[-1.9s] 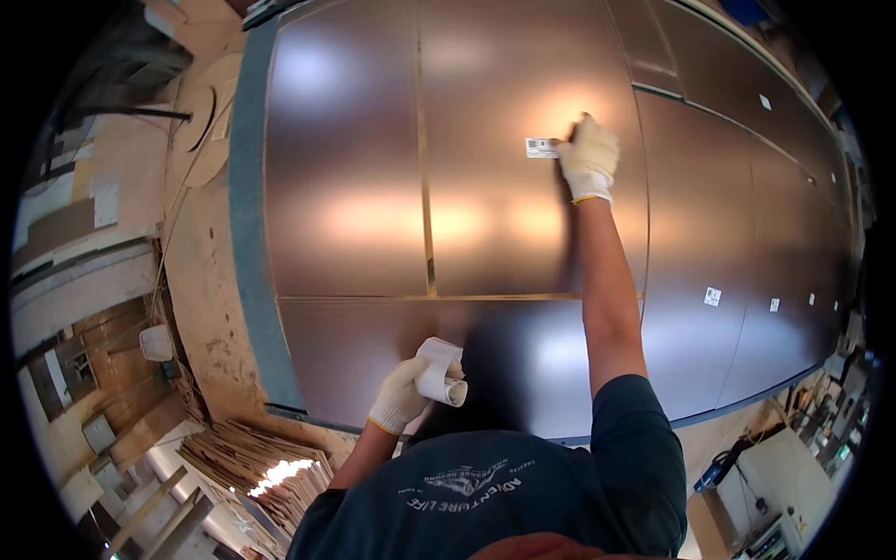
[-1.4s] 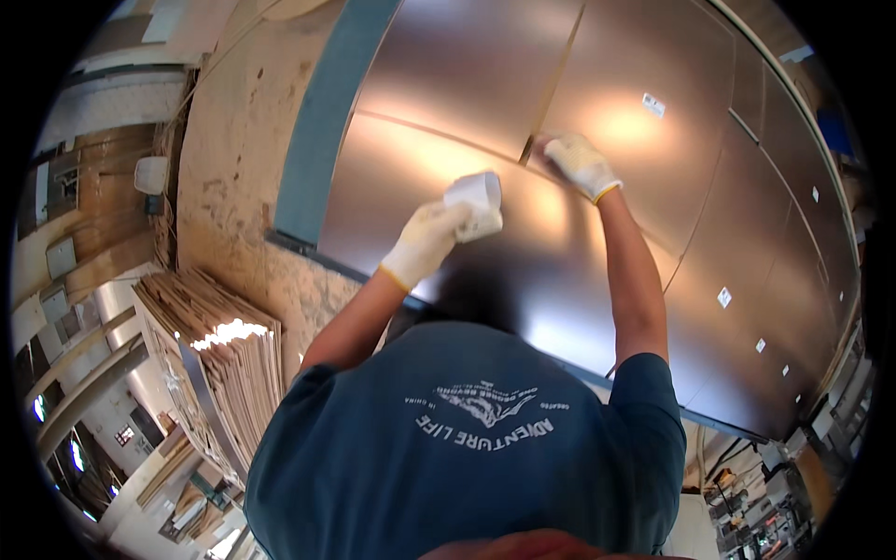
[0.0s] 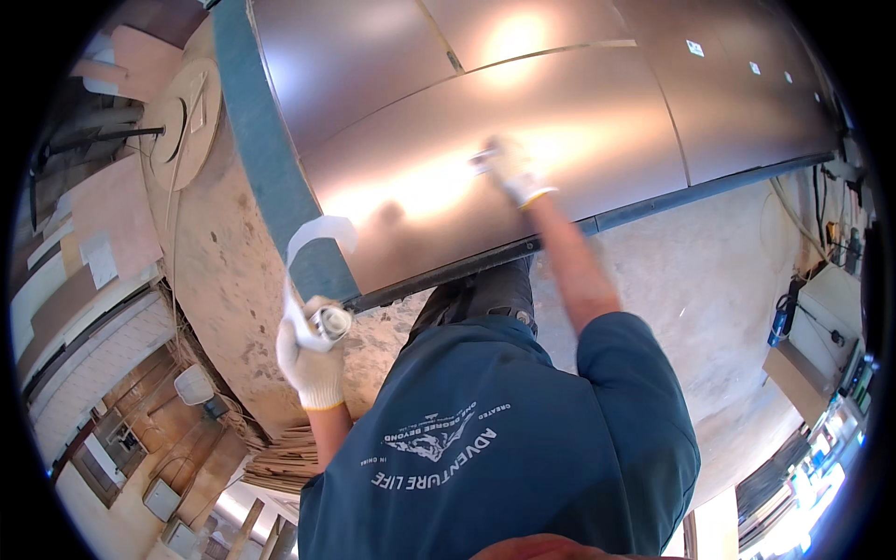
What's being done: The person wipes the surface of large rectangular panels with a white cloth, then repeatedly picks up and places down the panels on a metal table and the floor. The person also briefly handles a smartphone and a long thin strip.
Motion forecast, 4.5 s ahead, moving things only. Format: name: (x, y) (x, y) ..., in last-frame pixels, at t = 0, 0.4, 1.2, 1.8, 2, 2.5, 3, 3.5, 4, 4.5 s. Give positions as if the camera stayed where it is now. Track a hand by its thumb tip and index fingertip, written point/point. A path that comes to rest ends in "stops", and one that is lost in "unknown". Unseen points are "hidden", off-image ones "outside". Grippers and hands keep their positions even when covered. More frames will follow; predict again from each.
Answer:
white label roll with backing strip: (323, 314) (369, 251) (377, 177) (328, 185) (322, 163) (330, 158) (326, 173) (465, 214) (744, 279) (770, 310)
small white printed label: (483, 161) (492, 157) (512, 149) stops
small white printed label: hidden hidden hidden (256, 60) outside (319, 34) stops
left hand: (279, 323)/(301, 297) (340, 266)/(362, 224) (377, 180)/(393, 173) (328, 211)/(357, 198) (342, 191)/(370, 182) (366, 182)/(387, 175) (343, 187)/(366, 162) (477, 212)/(478, 195) (741, 266)/(741, 258) (758, 307)/(754, 307)
right hand: (479, 157)/(480, 150) (482, 186)/(493, 145) (403, 185)/(407, 177) (276, 61)/(279, 61) outside (337, 52)/(333, 30) (395, 66)/(412, 64) (576, 245)/(575, 235) (732, 320)/(753, 309) (757, 322)/(767, 319)

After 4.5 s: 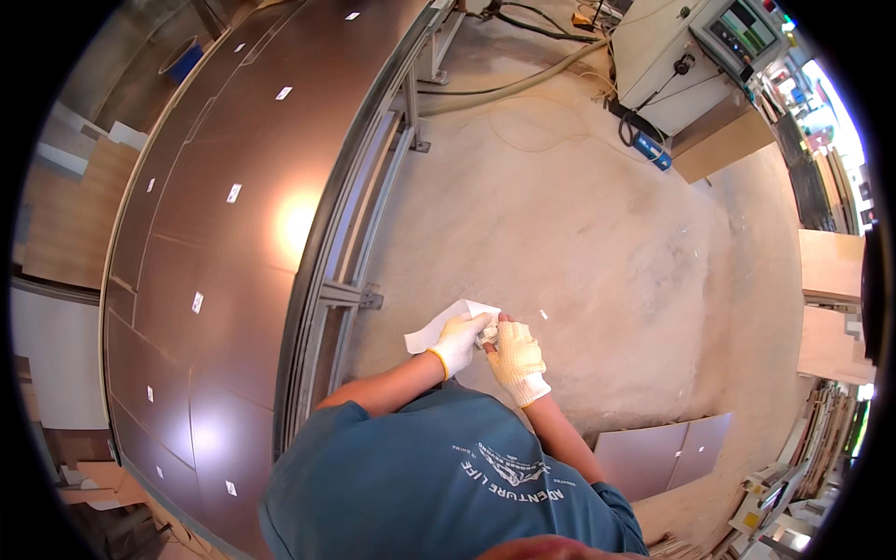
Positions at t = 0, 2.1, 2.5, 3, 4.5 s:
white label roll with backing strip: (476, 322) (714, 49) (709, 46) (709, 46) hidden
left hand: (488, 316)/(491, 315) (570, 122)/(567, 131) (570, 143)/(565, 153) (516, 128)/(517, 133) (353, 71)/(363, 85)
right hand: (488, 346)/(501, 317) (710, 52)/(712, 57) (684, 76)/(688, 79) (551, 64)/(543, 66) (437, 13)/(440, 17)

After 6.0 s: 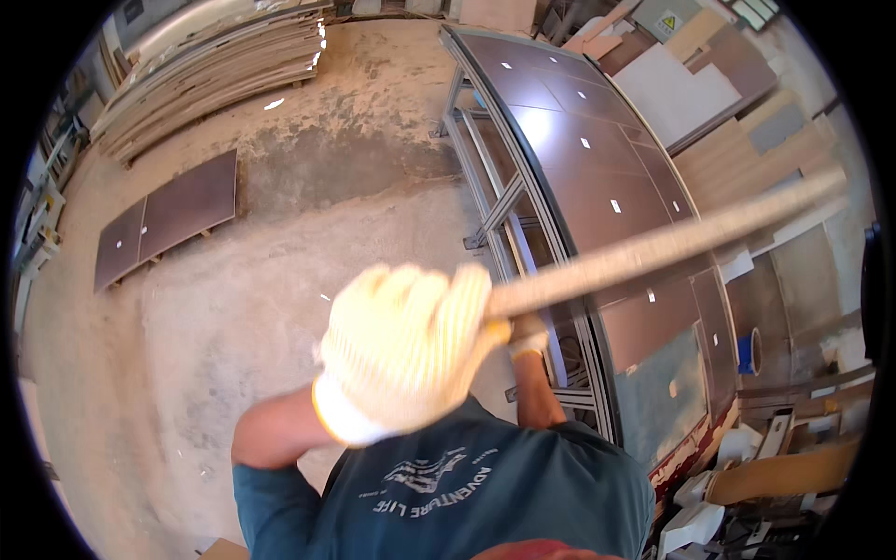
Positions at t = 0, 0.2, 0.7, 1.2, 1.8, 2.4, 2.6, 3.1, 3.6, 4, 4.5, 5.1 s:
square glossy brown panel: (616, 263) (546, 301) (335, 199) (200, 124) (163, 202) (178, 218) (183, 226) (186, 230) (187, 229) (186, 227) (171, 212) (169, 204)
left hand: (481, 334)/(480, 286) (359, 327)/(352, 271) (176, 171)/(171, 136) (115, 173)/(117, 178) (121, 245)/(122, 254) (139, 251)/(140, 260) (142, 256)/(144, 266) (145, 260)/(147, 271) (146, 258)/(148, 270) (144, 255)/(146, 266) (133, 233)/(135, 243) (131, 230)/(133, 241)
right hand: (517, 326)/(521, 321) (471, 306)/(472, 303) (348, 214)/(353, 214) (274, 156)/(280, 162) (217, 172)/(223, 182) (221, 205)/(221, 213) (224, 217)/(225, 225) (227, 220)/(227, 229) (227, 220)/(228, 228) (228, 218)/(229, 227) (214, 186)/(223, 194) (209, 173)/(215, 181)

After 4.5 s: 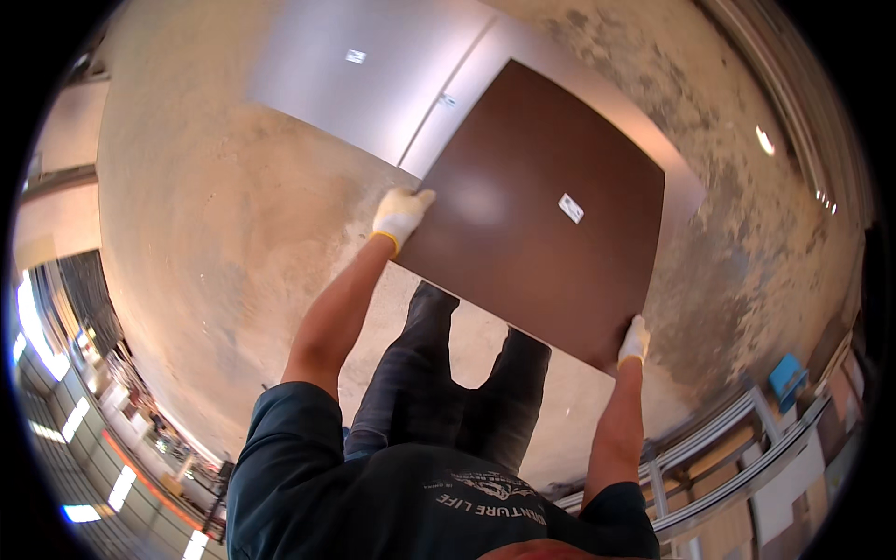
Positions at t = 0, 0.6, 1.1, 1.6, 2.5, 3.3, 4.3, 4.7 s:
square glossy brown panel: (546, 213) (554, 178) (523, 167) (524, 165) (541, 148) stops
left hand: (431, 195)/(421, 205) (426, 175)/(414, 189) (406, 175)/(382, 175) (429, 192)/(429, 196) (455, 355)/(451, 352) (518, 423)/(519, 410) (654, 519)/(653, 515) (628, 535)/(630, 537)
right hand: (638, 314)/(631, 320) (658, 273)/(648, 278) (599, 264)/(609, 267) (611, 214)/(609, 214) (618, 360)/(614, 361) (569, 489)/(566, 484) (593, 528)/(595, 522) (570, 549)/(567, 549)

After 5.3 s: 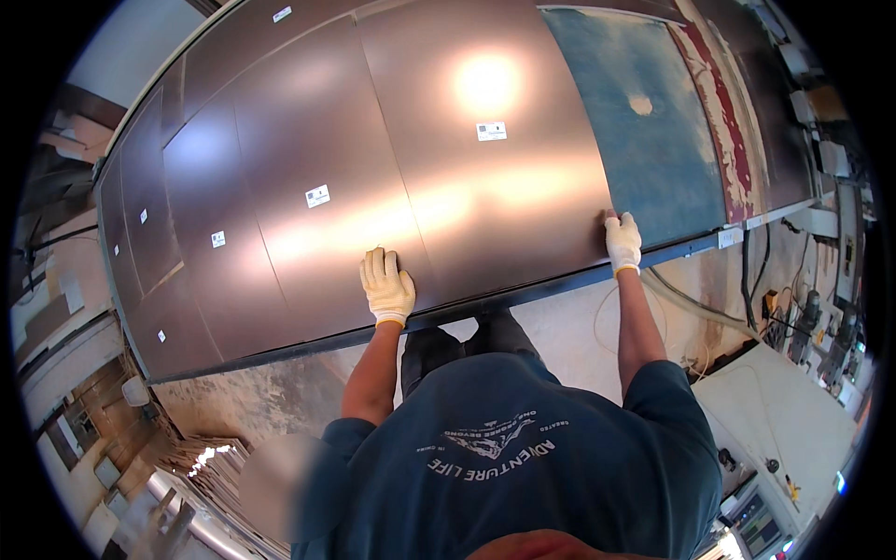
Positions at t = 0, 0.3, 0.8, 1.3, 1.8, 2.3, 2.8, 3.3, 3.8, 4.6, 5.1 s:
rectangular glossy brown panel: (490, 147) (499, 145) (530, 311) (398, 480) (265, 512) (332, 549) outside outside outside outside outside
left hand: (402, 272)/(394, 253) (397, 268)/(390, 254) (466, 325)/(462, 310) (371, 507)/(350, 499) (322, 543)/(318, 539) (369, 553)/(374, 546) outside outside outside (427, 556)/(429, 553) (399, 528)/(403, 524)
right hand: (608, 212)/(615, 220) (612, 195)/(609, 208) (631, 307)/(621, 306) (492, 334)/(475, 322) (291, 443)/(286, 428) (288, 497)/(293, 492) (358, 533)/(360, 528) (393, 549)/(395, 544) (414, 552)/(417, 546) (397, 531)/(401, 525) (354, 499)/(356, 491)

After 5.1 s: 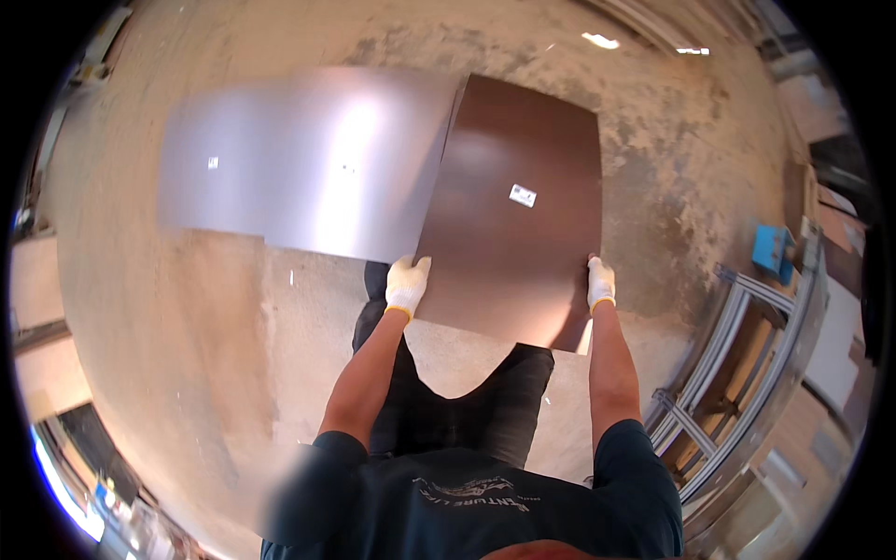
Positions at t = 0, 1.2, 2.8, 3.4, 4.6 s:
rectangular glossy brown panel: (514, 207) (476, 187) (598, 208) hidden hidden
left hand: (419, 260)/(412, 261) (479, 297)/(472, 288) (638, 268)/(633, 260) (726, 261)/(721, 255) (725, 446)/(727, 446)
right hand: (587, 252)/(586, 262) (546, 204)/(548, 205) (593, 419)/(589, 414) (678, 403)/(675, 396) (674, 497)/(668, 500)

